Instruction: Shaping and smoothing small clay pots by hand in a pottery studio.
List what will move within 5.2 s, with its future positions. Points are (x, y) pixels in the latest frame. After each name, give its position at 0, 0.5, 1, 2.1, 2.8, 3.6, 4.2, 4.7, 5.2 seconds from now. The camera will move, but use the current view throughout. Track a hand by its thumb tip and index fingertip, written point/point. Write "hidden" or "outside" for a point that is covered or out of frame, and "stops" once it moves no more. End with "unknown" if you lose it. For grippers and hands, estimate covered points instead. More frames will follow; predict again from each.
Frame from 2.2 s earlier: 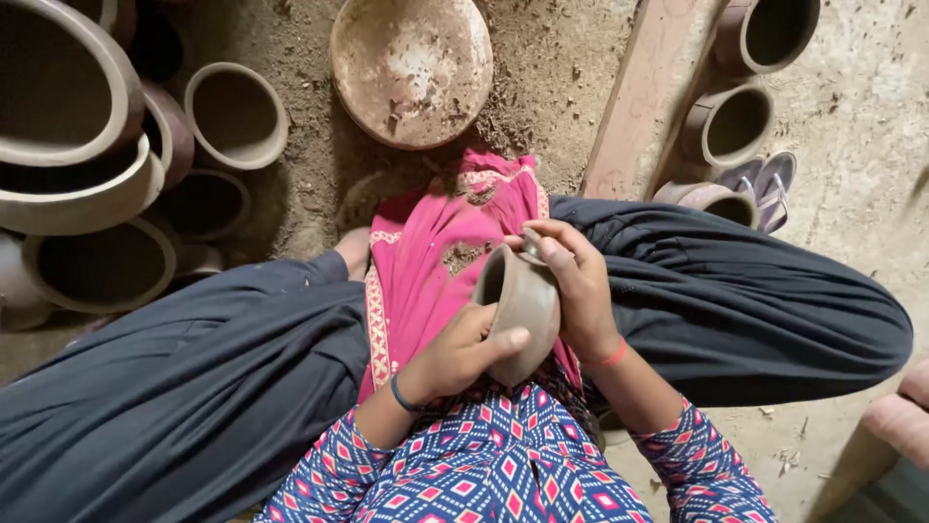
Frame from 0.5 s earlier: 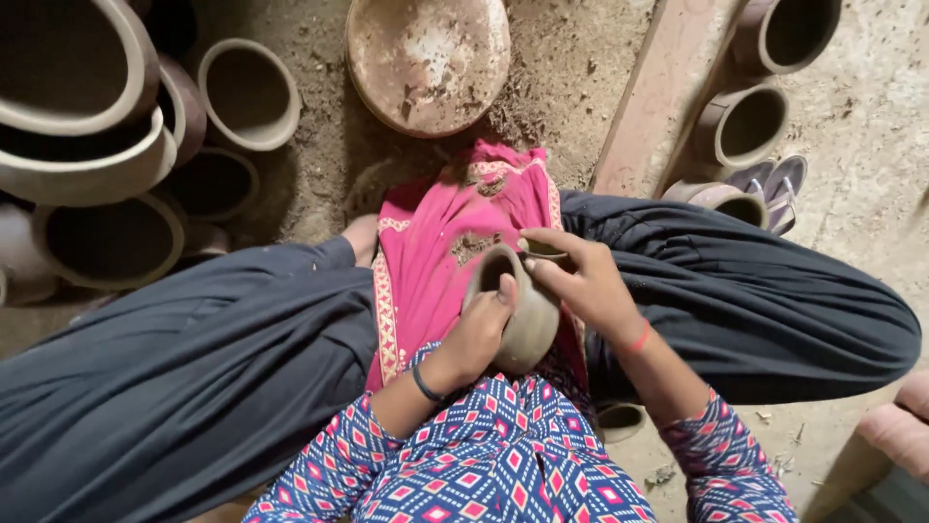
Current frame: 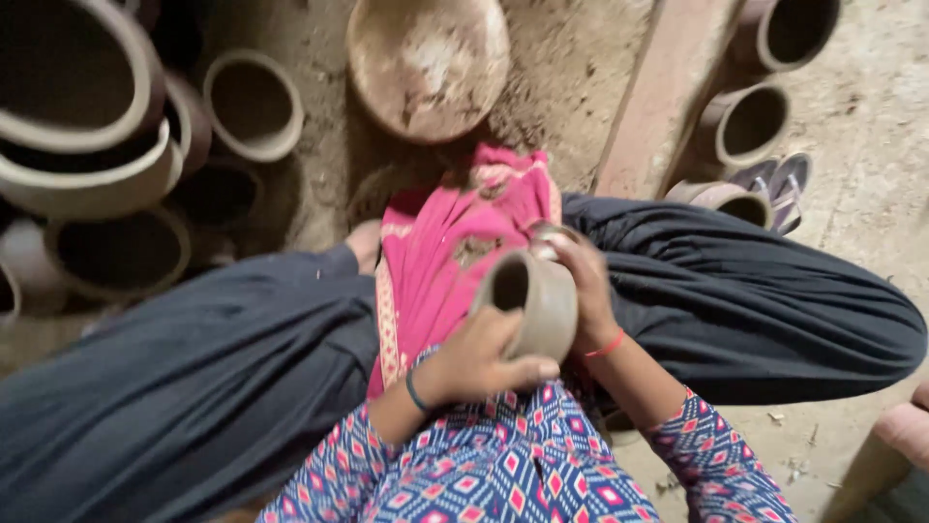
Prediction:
small smooth grey clay pot: (527, 309) (505, 296) (487, 287) (513, 312) (505, 306) (497, 349) stops
small metal ring scraper: (544, 243) (530, 308) (508, 314) (540, 260) (508, 359) (522, 342) (519, 329) (516, 327) (518, 318)
left hand: (547, 370)/(540, 347) (487, 269)/(527, 271) (463, 249)/(495, 244) (513, 315)/(524, 288) (456, 271)/(518, 259) (489, 313)/(530, 324) (493, 306)/(523, 316) (477, 292)/(528, 301) (469, 290)/(527, 303)
right hand: (557, 240)/(537, 233) (521, 314)/(537, 264) (495, 320)/(516, 272) (527, 274)/(524, 244) (497, 373)/(512, 323) (498, 366)/(514, 296) (495, 339)/(508, 293) (503, 349)/(503, 288) (506, 341)/(501, 286)

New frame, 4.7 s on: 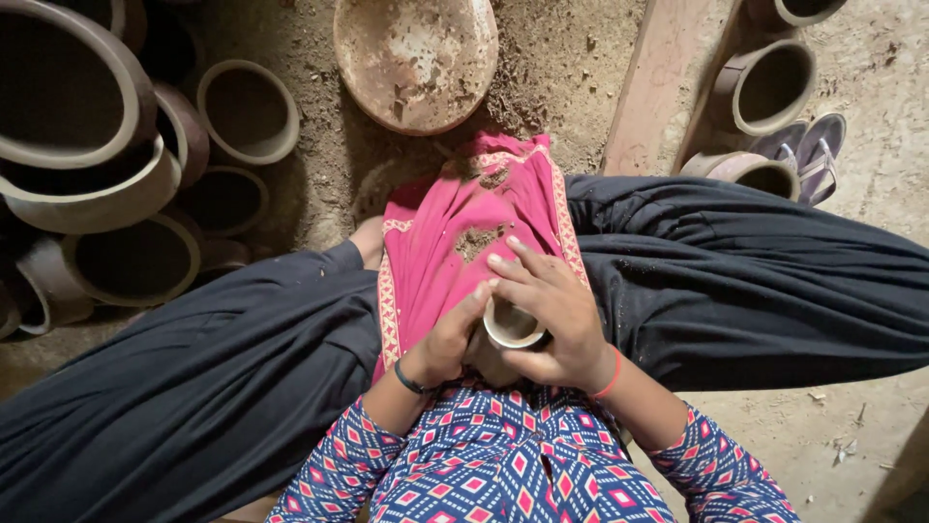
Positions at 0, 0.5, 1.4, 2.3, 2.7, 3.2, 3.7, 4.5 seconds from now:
small smooth grey clay pot: (504, 334) (505, 334) (509, 327) (501, 303) (521, 308) (502, 304) (501, 318) (506, 309)
small metal ring scraper: (514, 320) (516, 310) (512, 341) (517, 270) (550, 229) (499, 388) (495, 283) (491, 351)
left hand: (482, 285)/(536, 291) (472, 283)/(535, 293) (473, 278)/(541, 281) (472, 278)/(512, 273) (530, 341)/(533, 339) (463, 265)/(509, 259) (467, 264)/(508, 257) (465, 263)/(522, 266)
right hand: (503, 341)/(497, 280) (506, 334)/(496, 278) (493, 353)/(505, 297) (543, 267)/(511, 246) (550, 233)/(528, 214) (492, 384)/(484, 363) (504, 310)/(484, 259) (475, 365)/(471, 315)

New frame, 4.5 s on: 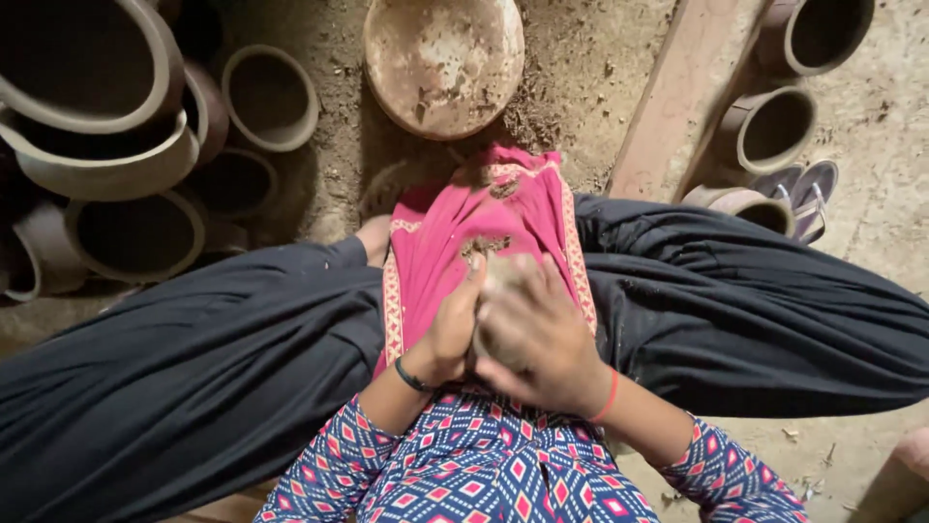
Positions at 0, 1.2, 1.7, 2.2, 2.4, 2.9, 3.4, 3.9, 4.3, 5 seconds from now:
small smooth grey clay pot: (509, 308) (514, 322) (509, 309) (515, 286) (458, 206) (361, 136) (370, 11) (419, 25) (432, 67) (449, 62)
small metal ring scraper: (501, 346) (536, 250) (535, 314) (518, 206) (438, 130) outside outside outside outside outside
left hand: (474, 259)/(528, 267) (493, 273)/(533, 288) (483, 284)/(514, 279) (546, 333)/(543, 329) (488, 226)/(484, 239) (370, 130)/(369, 122) (435, 29)/(409, 41) (453, 56)/(451, 50) (459, 108)/(461, 108) (501, 74)/(486, 59)
right hand: (482, 360)/(485, 308) (562, 232)/(525, 249) (570, 289)/(524, 267) (527, 227)/(508, 217) (429, 159)/(433, 117) outside (486, 80)/(485, 56) outside outside/(373, 2) outside

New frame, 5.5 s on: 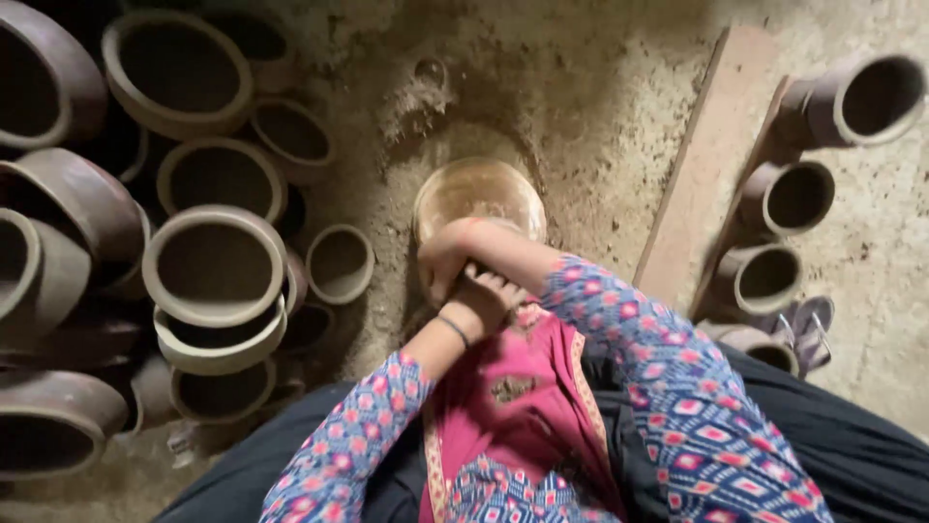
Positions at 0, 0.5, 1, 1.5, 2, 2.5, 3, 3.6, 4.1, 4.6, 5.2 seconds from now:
small smooth grey clay pot: (486, 259) (487, 237) (491, 258) (506, 244) (496, 226) (480, 242) (482, 234) (496, 225) (497, 239) (586, 471) (562, 444)
small metal ring scraper: (534, 215) (531, 221) (507, 228) (483, 235) (553, 250) (450, 219) (444, 219) (539, 249) (610, 271) (620, 476) (635, 397)
left hand: (501, 304)/(523, 293) (528, 255)/(522, 245) (516, 297)/(528, 275) (510, 284)/(510, 282) (538, 263)/(532, 240) (453, 210)/(434, 184) (449, 215)/(421, 195) (461, 233)/(451, 202) (517, 252)/(507, 257) (551, 450)/(525, 467) (513, 456)/(512, 418)
right hand: (443, 299)/(437, 297) (550, 223)/(528, 192) (447, 281)/(436, 281) (495, 249)/(462, 227) (564, 261)/(561, 234) (438, 232)/(425, 192) (445, 240)/(422, 206) (539, 279)/(547, 251) (632, 273)/(611, 250) (611, 505)/(592, 453) (655, 421)/(624, 361)

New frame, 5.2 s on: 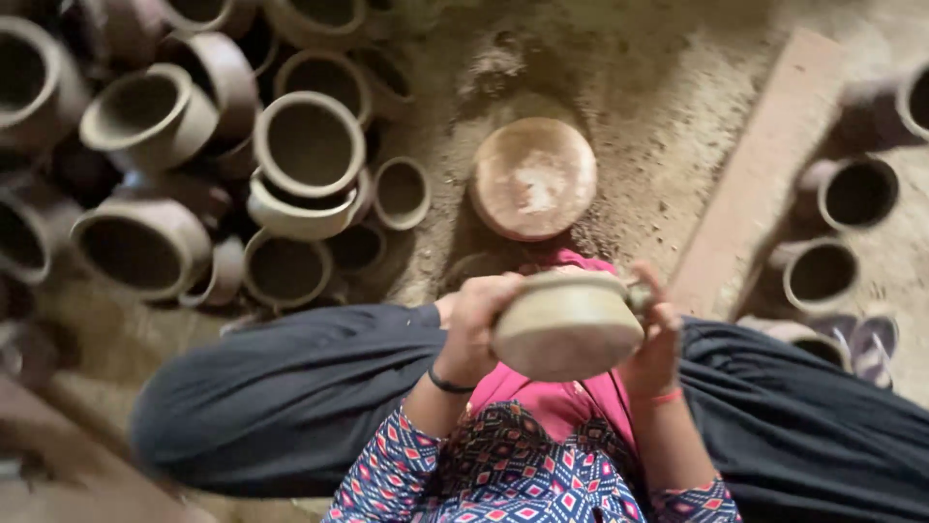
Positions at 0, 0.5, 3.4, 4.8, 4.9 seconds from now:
small smooth grey clay pot: (566, 325) (517, 267) hidden hidden hidden
left hand: (519, 310)/(521, 285) (415, 251)/(435, 246) (487, 282)/(484, 274) (645, 436)/(716, 370) (676, 515)/(768, 436)
right hand: (654, 311)/(629, 273) (538, 339)/(526, 317) unknown

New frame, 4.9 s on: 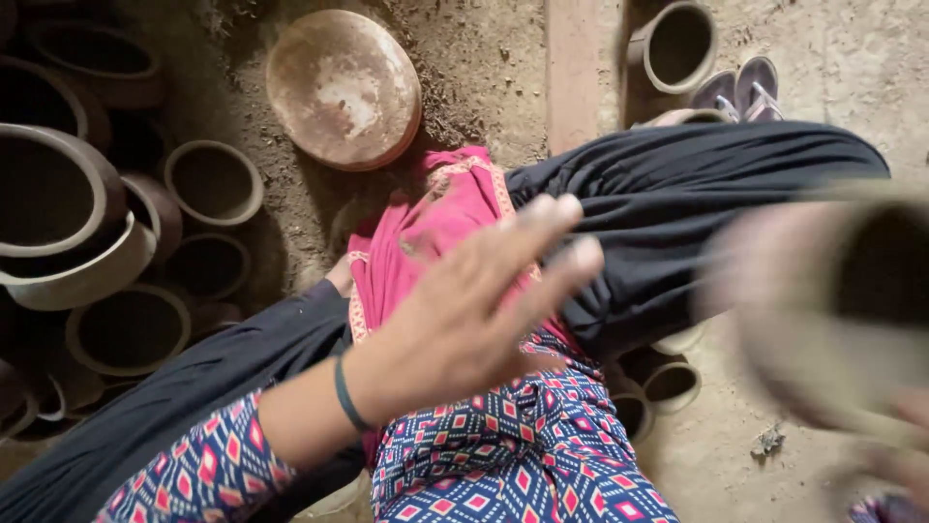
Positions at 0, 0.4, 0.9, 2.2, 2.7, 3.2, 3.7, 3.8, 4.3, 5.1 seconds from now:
small metal ring scraper: hidden (600, 436) (474, 218) (419, 27) (377, 42) outside (430, 77) (431, 74) (432, 63) (432, 82)
small pinkish clay pot with rough rim: (827, 308) (490, 344) (448, 283) (331, 58) (352, 89) (356, 98) (370, 120) (370, 119) (365, 114) (364, 111)
left hand: (545, 366)/(584, 250) (474, 432)/(466, 414) (359, 256)/(428, 252) (358, 81)/(338, 43) (315, 41)/(338, 46) (300, 50)/(330, 54) (288, 64)/(342, 68) (293, 73)/(344, 78) (283, 102)/(326, 100) (287, 126)/(319, 123)
right hand: (817, 433)/(805, 381) (593, 470)/(567, 389) (493, 194)/(462, 222) (425, 1)/(412, 24) (386, 7)/(373, 27) outside (454, 47)/(419, 61) (451, 57)/(414, 78) (468, 50)/(434, 57) (461, 67)/(417, 79)

